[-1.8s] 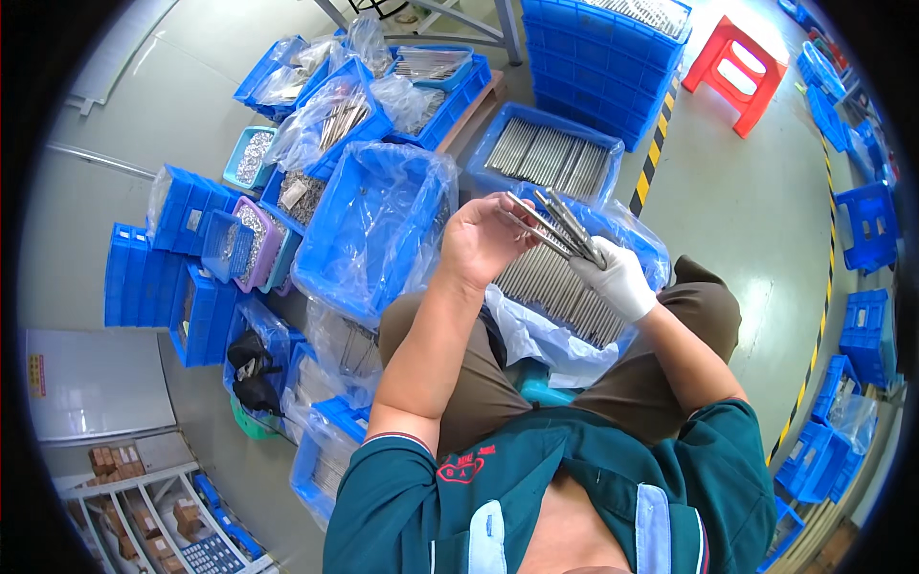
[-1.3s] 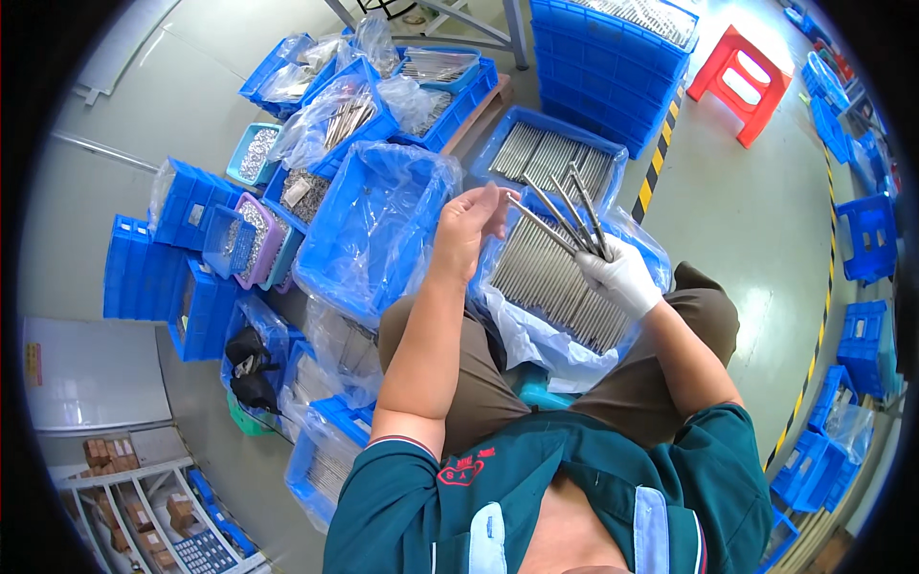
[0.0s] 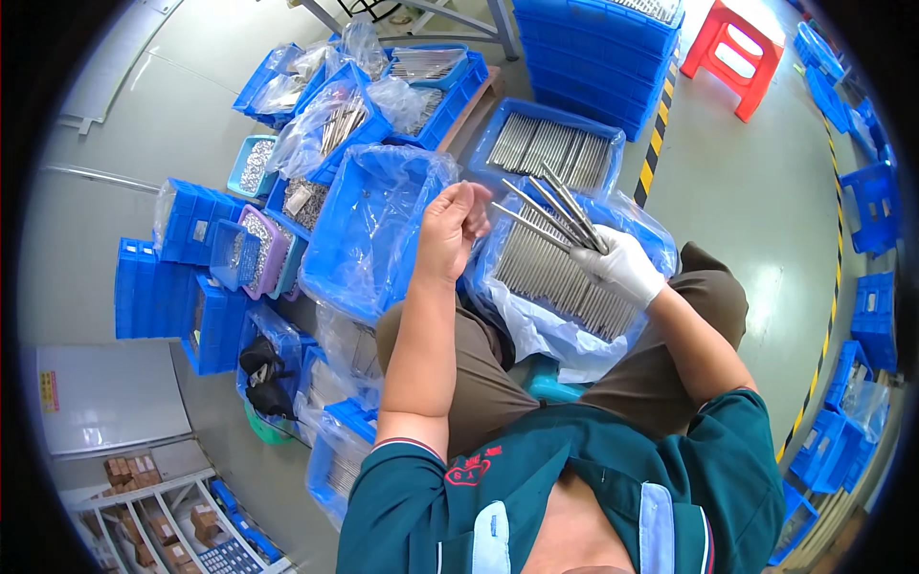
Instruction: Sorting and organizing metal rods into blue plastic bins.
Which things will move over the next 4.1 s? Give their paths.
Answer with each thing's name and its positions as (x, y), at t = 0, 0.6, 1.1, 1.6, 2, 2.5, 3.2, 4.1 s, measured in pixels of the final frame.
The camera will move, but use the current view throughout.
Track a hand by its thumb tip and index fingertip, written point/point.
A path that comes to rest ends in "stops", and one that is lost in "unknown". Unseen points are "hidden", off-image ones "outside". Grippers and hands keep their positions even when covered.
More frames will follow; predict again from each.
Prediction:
left hand: (463, 184)/(482, 196) (474, 192)/(496, 197) (473, 194)/(488, 199) (487, 198)/(503, 205) (487, 199)/(507, 208) (503, 200)/(514, 201) (494, 197)/(497, 200) (501, 202)/(500, 199)

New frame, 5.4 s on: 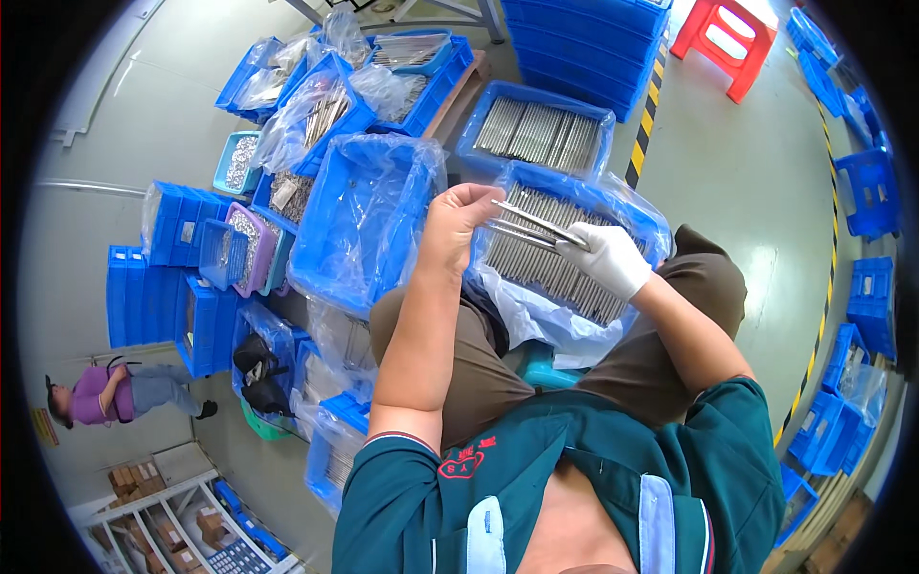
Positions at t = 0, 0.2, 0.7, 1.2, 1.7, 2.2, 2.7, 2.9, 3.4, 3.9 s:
bundle of metal rods: (546, 234) (543, 231) (542, 240) (537, 244) (538, 247) (538, 247) (564, 217) (575, 193) (590, 153) (578, 160)
left hand: (500, 197)/(499, 192) (513, 205)/(512, 198) (484, 186)/(483, 182) (497, 203)/(494, 197) (477, 192)/(476, 190) (517, 214)/(514, 211) (438, 170)/(439, 170) (441, 167)/(443, 166) (429, 178)/(439, 183) (432, 162)/(441, 179)
right hand: (560, 248)/(569, 249) (560, 248)/(569, 248) (557, 249)/(567, 271) (553, 251)/(571, 276) (553, 255)/(569, 277) (549, 259)/(560, 272) (556, 231)/(560, 246) (568, 198)/(564, 203) (580, 155)/(581, 159) (595, 151)/(597, 155)

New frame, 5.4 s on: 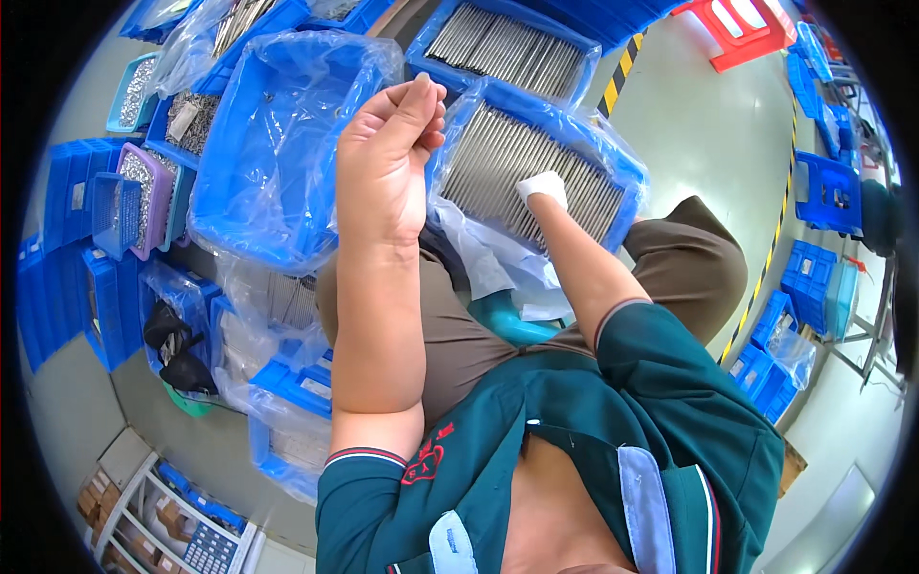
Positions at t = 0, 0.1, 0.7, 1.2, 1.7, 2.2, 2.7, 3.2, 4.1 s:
bundle of metal rods: hidden hidden (556, 167) (542, 194) (589, 192) (574, 209) (606, 194) (707, 171) (552, 241)
left hand: (420, 83)/(431, 86) (407, 84)/(420, 86) (385, 83)/(401, 86) (425, 82)/(436, 85) (517, 112)/(528, 127) (511, 74)/(510, 87) (575, 134)/(576, 139) (531, 120)/(579, 155) (539, 153)/(524, 158)
right hand: (526, 182)/(539, 186) (530, 182)/(541, 183) (552, 179)/(553, 185) (546, 178)/(528, 184) (599, 187)/(566, 176) (575, 216)/(555, 220) (609, 151)/(583, 162) (721, 141)/(703, 145) (599, 257)/(575, 281)

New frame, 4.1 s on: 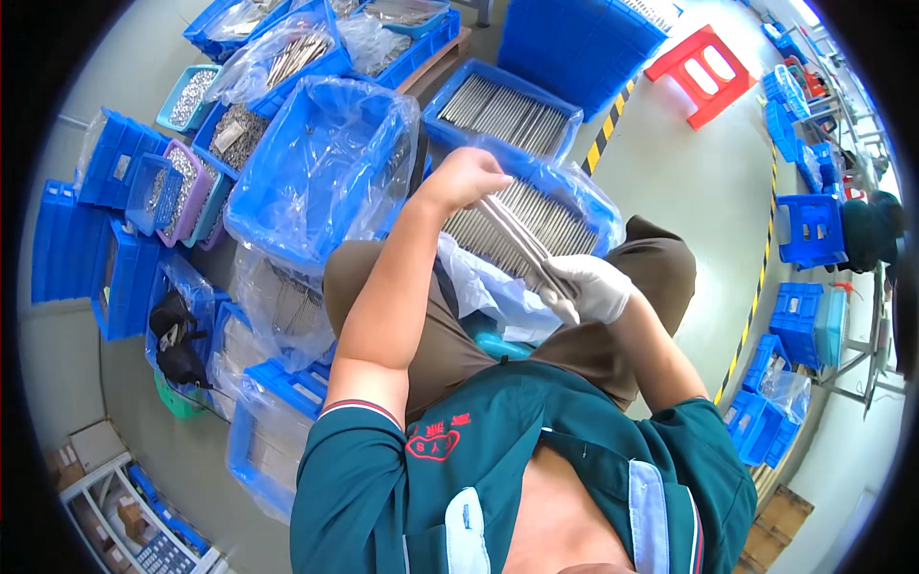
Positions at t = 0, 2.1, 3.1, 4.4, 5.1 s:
bundle of metal rods: (523, 243) (544, 155) (548, 150) (543, 172) (537, 164)
left hand: (514, 176)/(503, 181) (485, 125)/(482, 102) (497, 124)/(500, 130) (466, 110)/(469, 113) (491, 126)/(490, 130)
right hand: (561, 251)/(543, 274) (553, 192)/(559, 192) (557, 187)/(560, 192) (559, 204)/(557, 216) (558, 201)/(567, 202)

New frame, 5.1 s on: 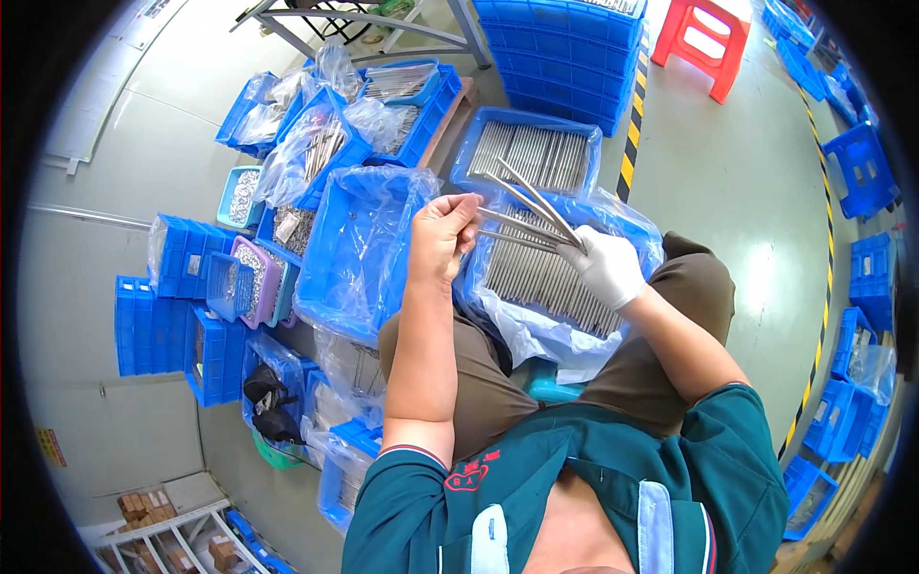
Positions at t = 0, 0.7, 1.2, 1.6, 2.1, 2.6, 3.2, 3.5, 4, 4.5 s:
bundle of metal rods: (534, 217) (538, 215) (543, 223) (528, 255) (526, 260) (528, 267) (524, 290) (524, 288) (555, 202) (516, 155)
left hand: (474, 199)/(478, 201) (477, 198)/(483, 203) (440, 189)/(446, 192) (462, 200)/(471, 201) (468, 210)/(475, 211) (437, 195)/(445, 194) (480, 218)/(485, 218) (469, 216)/(474, 214) (407, 193)/(419, 191) (389, 211)/(406, 211)
right hand: (563, 248)/(575, 245) (566, 244)/(582, 244) (566, 248)/(572, 249) (554, 266)/(560, 281) (555, 273)/(558, 286) (552, 280)/(562, 299) (549, 299)/(570, 316) (551, 299)/(570, 316) (553, 216)/(545, 218) (510, 165)/(506, 170)

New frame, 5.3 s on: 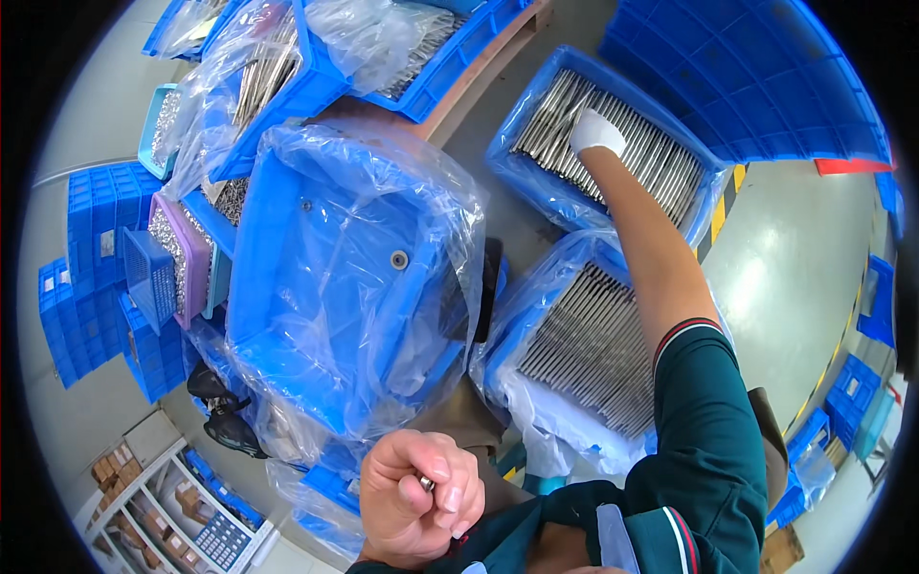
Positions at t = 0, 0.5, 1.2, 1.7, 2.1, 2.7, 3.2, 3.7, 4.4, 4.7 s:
bundle of metal rods: hidden hidden hidden hidden hidden (624, 333) (634, 478) (644, 497) (635, 511) (665, 494)
single metal rod: hidden hidden hidden hidden hidden hidden hidden hidden (531, 512) (568, 425)
left hand: (405, 488)/(437, 478) (407, 490)/(440, 480) (421, 502)/(459, 481) (453, 489)/(486, 470) (403, 486)/(435, 470) (395, 472)/(430, 460) (528, 402)/(540, 396) (649, 468)/(639, 460) (394, 549)/(429, 535) (415, 440)/(445, 447)
right hand: (583, 127)/(582, 125) (563, 146)/(561, 124) (607, 157)/(610, 139) (621, 319)/(630, 321) (588, 325)/(605, 322) (611, 320)/(607, 326) (642, 481)/(615, 461) (637, 504)/(617, 483) (623, 522)/(603, 504) (651, 505)/(631, 479)

